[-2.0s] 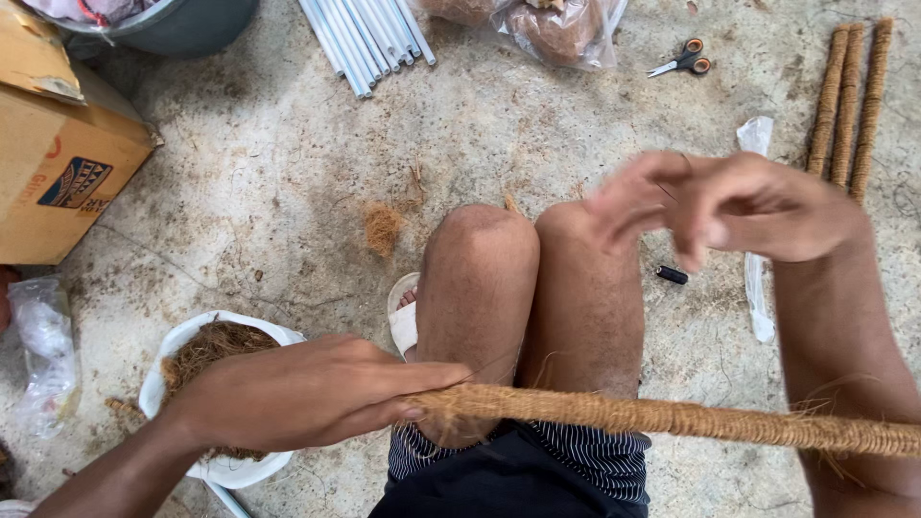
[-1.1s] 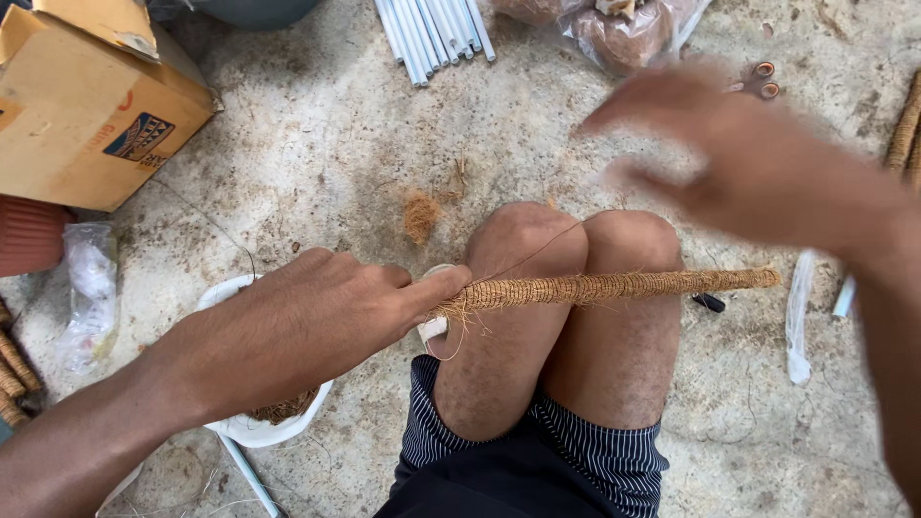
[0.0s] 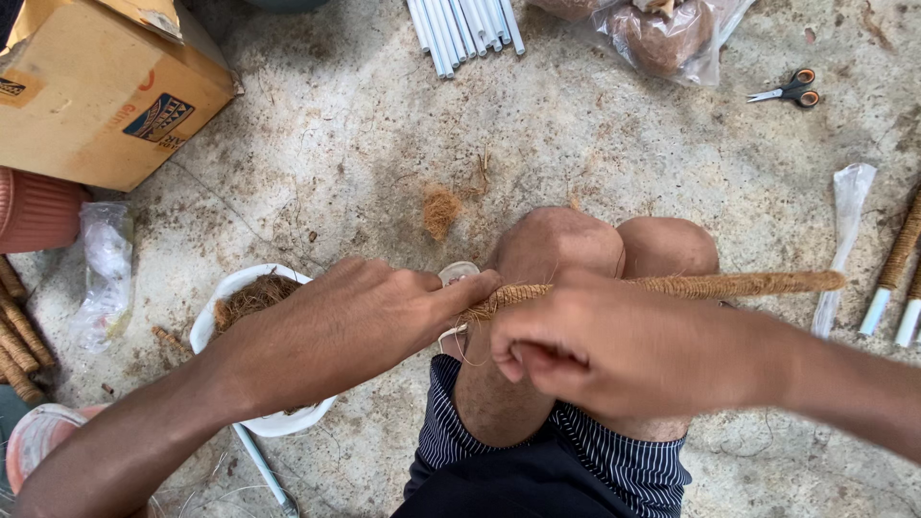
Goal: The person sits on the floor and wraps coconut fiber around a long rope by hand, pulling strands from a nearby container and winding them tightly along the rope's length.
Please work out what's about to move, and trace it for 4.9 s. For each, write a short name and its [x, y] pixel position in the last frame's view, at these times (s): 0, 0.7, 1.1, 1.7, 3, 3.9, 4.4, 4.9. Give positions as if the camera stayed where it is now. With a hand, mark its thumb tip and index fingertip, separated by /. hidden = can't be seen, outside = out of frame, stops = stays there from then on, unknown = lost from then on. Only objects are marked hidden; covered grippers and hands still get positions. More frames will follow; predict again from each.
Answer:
coconut fiber wrapped pole: [633, 289] [529, 286] [508, 262] [676, 136] [568, 96] [504, 118] [563, 132] [575, 142]
thin black thread: hidden hidden hidden hidden [694, 319] [600, 261] [581, 250] hidden
left hand: [398, 323]/[485, 281] [337, 337]/[398, 286] [280, 376]/[337, 291] [452, 245]/[489, 182] [482, 234]/[485, 166] [490, 251]/[513, 197] [522, 272]/[552, 220] [515, 287]/[575, 248]
right hand: [543, 372]/[529, 386] [716, 268]/[703, 255] [852, 173]/[819, 194] [489, 314]/[486, 257] [565, 262]/[561, 289] [635, 204]/[629, 246] [689, 184]/[702, 230] [650, 181]/[658, 209]

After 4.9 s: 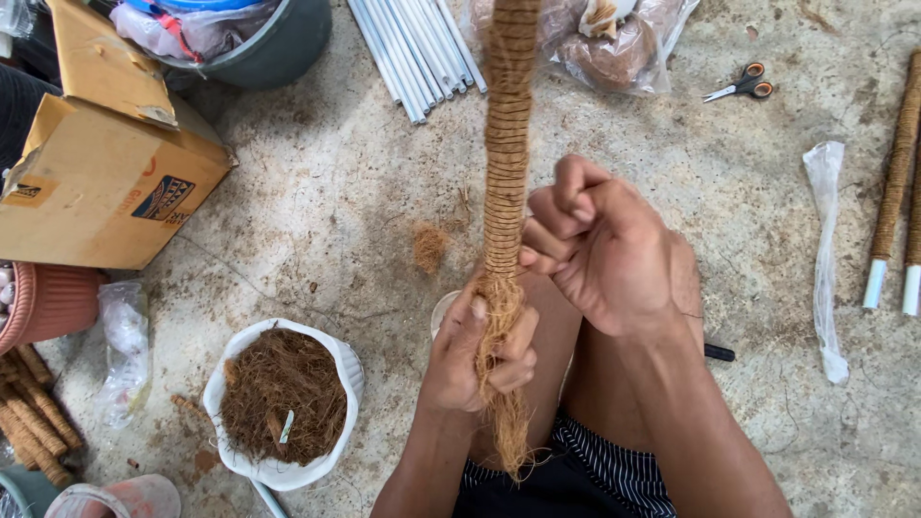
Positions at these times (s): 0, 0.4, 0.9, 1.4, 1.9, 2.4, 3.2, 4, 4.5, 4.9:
coconut fiber wrapped pole: [507, 165] [525, 164] [599, 174] [725, 273] [564, 173] [486, 165] [488, 155] [636, 178] [700, 291] [697, 273]
thin black thread: hidden hidden hidden [675, 251] [593, 264] [521, 275] hidden hidden hidden hidden
left hand: [470, 303]/[527, 260] [475, 317]/[533, 279] [511, 320]/[555, 287] [557, 385]/[611, 351] [497, 314]/[547, 280] [458, 287]/[503, 248] [465, 283]/[513, 243] [533, 312]/[552, 236] [551, 364]/[566, 272] [564, 344]/[578, 270]
right hand: [578, 190]/[587, 214] [575, 178]/[562, 221] [537, 240]/[557, 231] [651, 367]/[655, 309] [558, 230]/[575, 179] [542, 281]/[577, 309] [536, 243]/[545, 229] [543, 298]/[553, 285] [585, 347]/[615, 361] [578, 336]/[597, 346]

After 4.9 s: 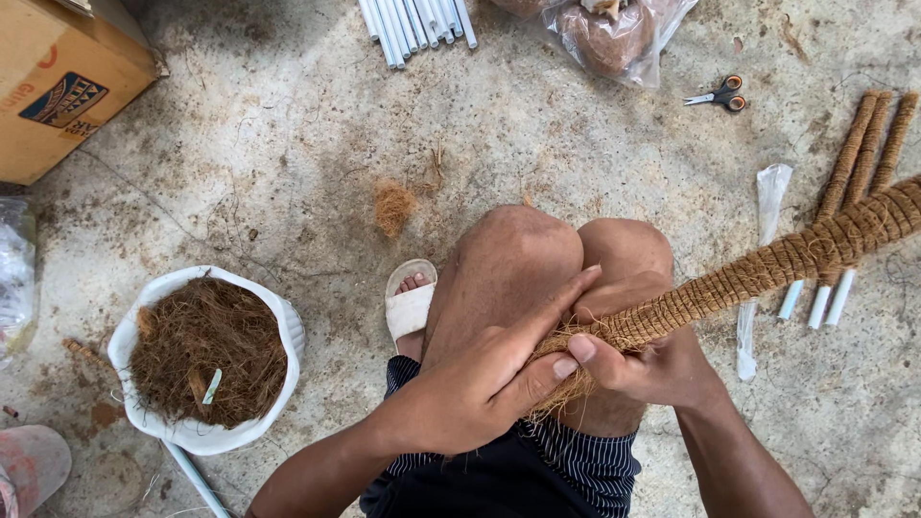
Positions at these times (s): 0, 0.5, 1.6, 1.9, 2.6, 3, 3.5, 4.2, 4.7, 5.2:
coconut fiber wrapped pole: [712, 292] [703, 233] [569, 136] [570, 152] [690, 215] [708, 355] [717, 194] [623, 138] [602, 143] [613, 151]
left hand: [575, 357]/[584, 272] [471, 325]/[495, 213] [516, 247]/[516, 223] [504, 264]/[523, 305] [541, 336]/[546, 373] [552, 375]/[542, 434] [575, 312]/[542, 217] [541, 228]/[518, 212] [545, 230]/[523, 193] [534, 248]/[548, 218]
right hand: [573, 340]/[586, 350] [569, 275]/[570, 290] [577, 220]/[574, 297] [558, 249]/[540, 280] [548, 330]/[541, 316] [563, 415]/[589, 424] [556, 246]/[583, 300] [594, 199]/[592, 268] [583, 222]/[575, 267] [585, 244]/[594, 288]

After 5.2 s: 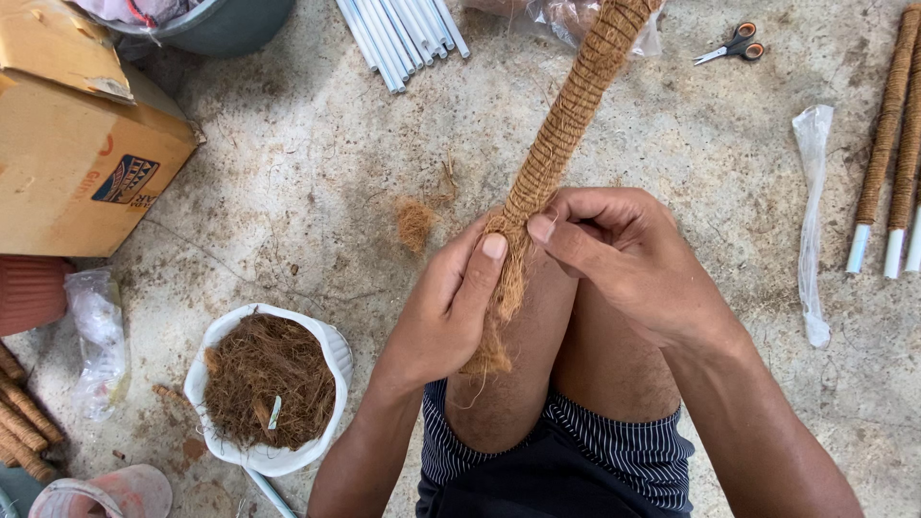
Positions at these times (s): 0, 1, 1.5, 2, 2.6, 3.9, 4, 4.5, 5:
coconut fiber wrapped pole: [558, 132] [597, 148] [603, 136] [652, 133] [640, 123] [582, 116] [582, 120] [567, 124] [564, 129]
tuft of coconut fiber: [486, 357] [473, 367] [491, 327] [353, 350] [515, 252] [516, 221] [510, 216] [501, 244] [504, 243]
left hand: [498, 239]/[519, 208] [495, 260]/[527, 231] [526, 361]/[485, 330] [364, 359]/[367, 338] [508, 282]/[498, 256] [520, 231]/[505, 217] [520, 221]/[502, 209] [513, 213]/[496, 207] [510, 213]/[502, 211]
right hand: [544, 227]/[563, 269] [510, 244]/[504, 240] [535, 189]/[549, 213] [574, 179]/[591, 168] [524, 203]/[541, 238] [502, 179]/[512, 222] [504, 179]/[514, 219] [505, 214]/[523, 227] [505, 213]/[513, 223]

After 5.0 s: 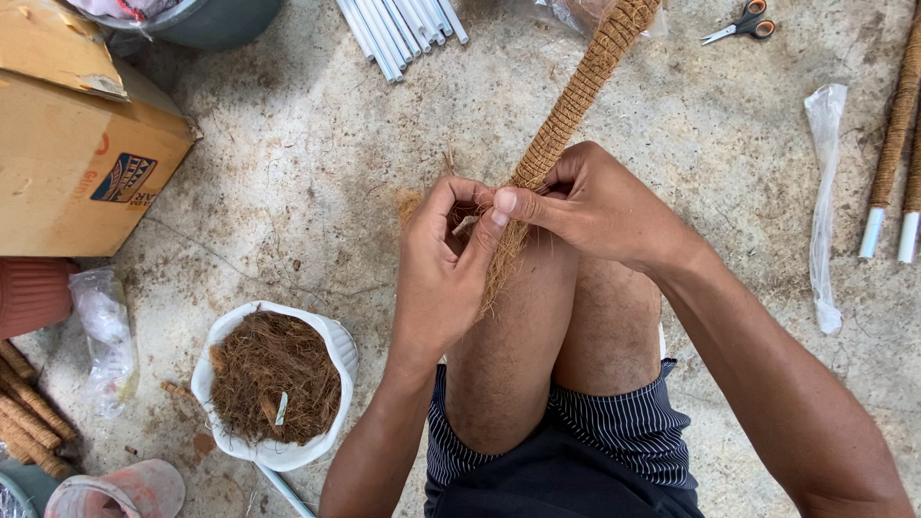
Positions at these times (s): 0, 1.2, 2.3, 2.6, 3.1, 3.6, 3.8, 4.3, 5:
coconut fiber wrapped pole: [564, 118] [557, 117] [568, 114] [574, 116] [542, 124] [549, 131] [539, 135] [569, 144] [585, 152]
tuft of coconut fiber: [504, 237] [504, 215] [506, 211] [508, 225] [491, 211] [486, 223] [484, 223] [491, 253] [510, 263]
left hand: [509, 206]/[501, 204] [520, 222]/[500, 202] [516, 221]/[505, 196] [506, 211]/[500, 199] [495, 210]/[493, 204] [493, 224]/[491, 217] [489, 227]/[487, 220] [493, 260]/[496, 248] [498, 277]/[493, 263]
right hand: [505, 207]/[514, 216] [517, 202]/[532, 215] [527, 216]/[535, 226] [526, 223]/[534, 232] [493, 232]/[520, 234] [493, 246]/[522, 244] [495, 244]/[523, 253] [502, 283]/[530, 276] [521, 282]/[526, 277]

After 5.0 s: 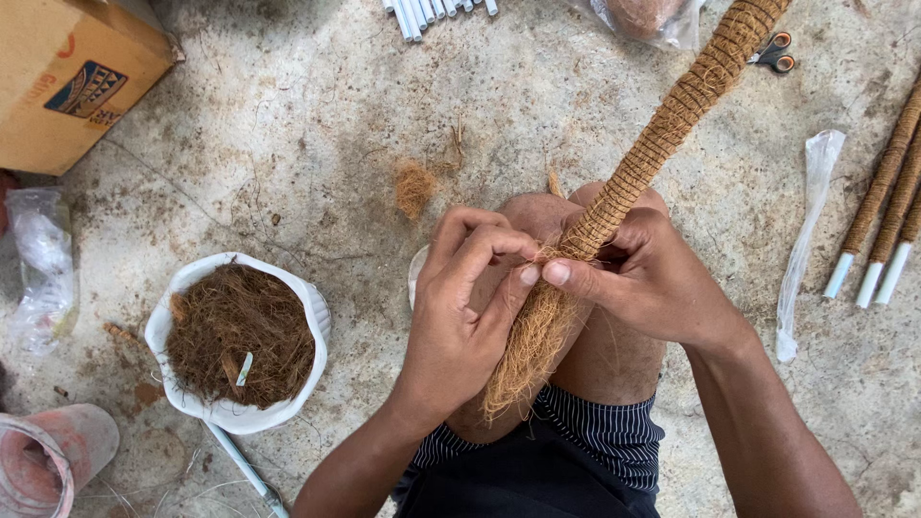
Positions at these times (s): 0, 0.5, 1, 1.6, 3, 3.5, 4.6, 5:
coconut fiber wrapped pole: [648, 155] [697, 200] [713, 350] [712, 187] [745, 170] [779, 291] [777, 350] [794, 213]
tuft of coconut fiber: [544, 259] [542, 303] [558, 382] [549, 298] [513, 295] [436, 286] [607, 341] hidden
left hand: [537, 273]/[532, 257] [550, 330]/[522, 300] [538, 378]/[525, 369] [537, 307]/[535, 296] [493, 309]/[503, 309] [428, 297]/[446, 288] [602, 358]/[592, 315] [607, 341]/[577, 258]
right hand: [550, 279]/[551, 274] [556, 315]/[588, 311] [568, 399]/[599, 371] [560, 313]/[597, 315] [600, 266]/[610, 280] [686, 337]/[690, 321] [599, 367]/[635, 346] [579, 276]/[587, 277]

